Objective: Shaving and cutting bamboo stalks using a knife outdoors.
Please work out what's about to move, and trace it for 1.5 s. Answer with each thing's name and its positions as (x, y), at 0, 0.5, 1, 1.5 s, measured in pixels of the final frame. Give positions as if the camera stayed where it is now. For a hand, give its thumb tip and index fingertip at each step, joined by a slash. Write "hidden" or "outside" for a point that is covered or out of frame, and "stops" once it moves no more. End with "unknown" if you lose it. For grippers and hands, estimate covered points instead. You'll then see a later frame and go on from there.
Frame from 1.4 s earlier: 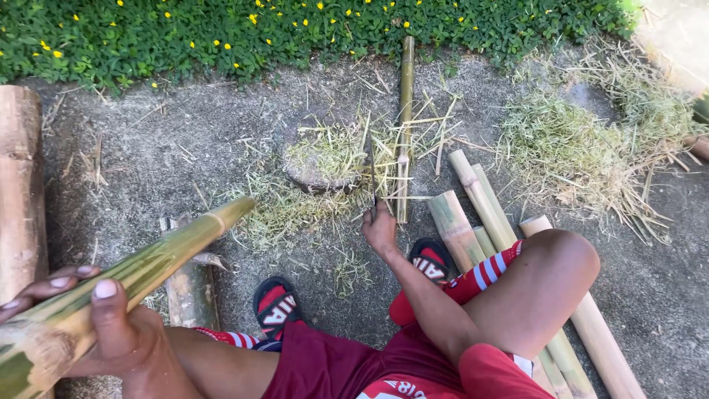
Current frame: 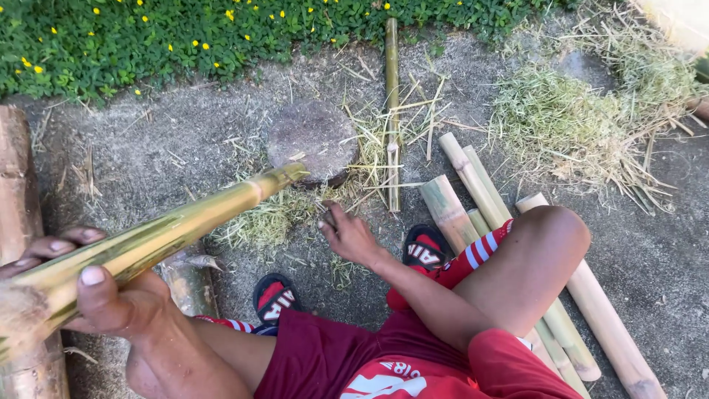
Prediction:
long partly shaved bamboo stalk: (155, 241) (167, 262) (171, 257) (170, 249)
knife: (315, 206) (294, 198) (314, 189) (313, 183)
left hand: (89, 265)/(11, 264) (88, 300)/(41, 297) (88, 294)/(56, 292) (93, 300)/(64, 300)
right hand: (326, 226)/(321, 209) (313, 219)/(316, 218) (326, 212)/(330, 211) (326, 216)/(328, 212)

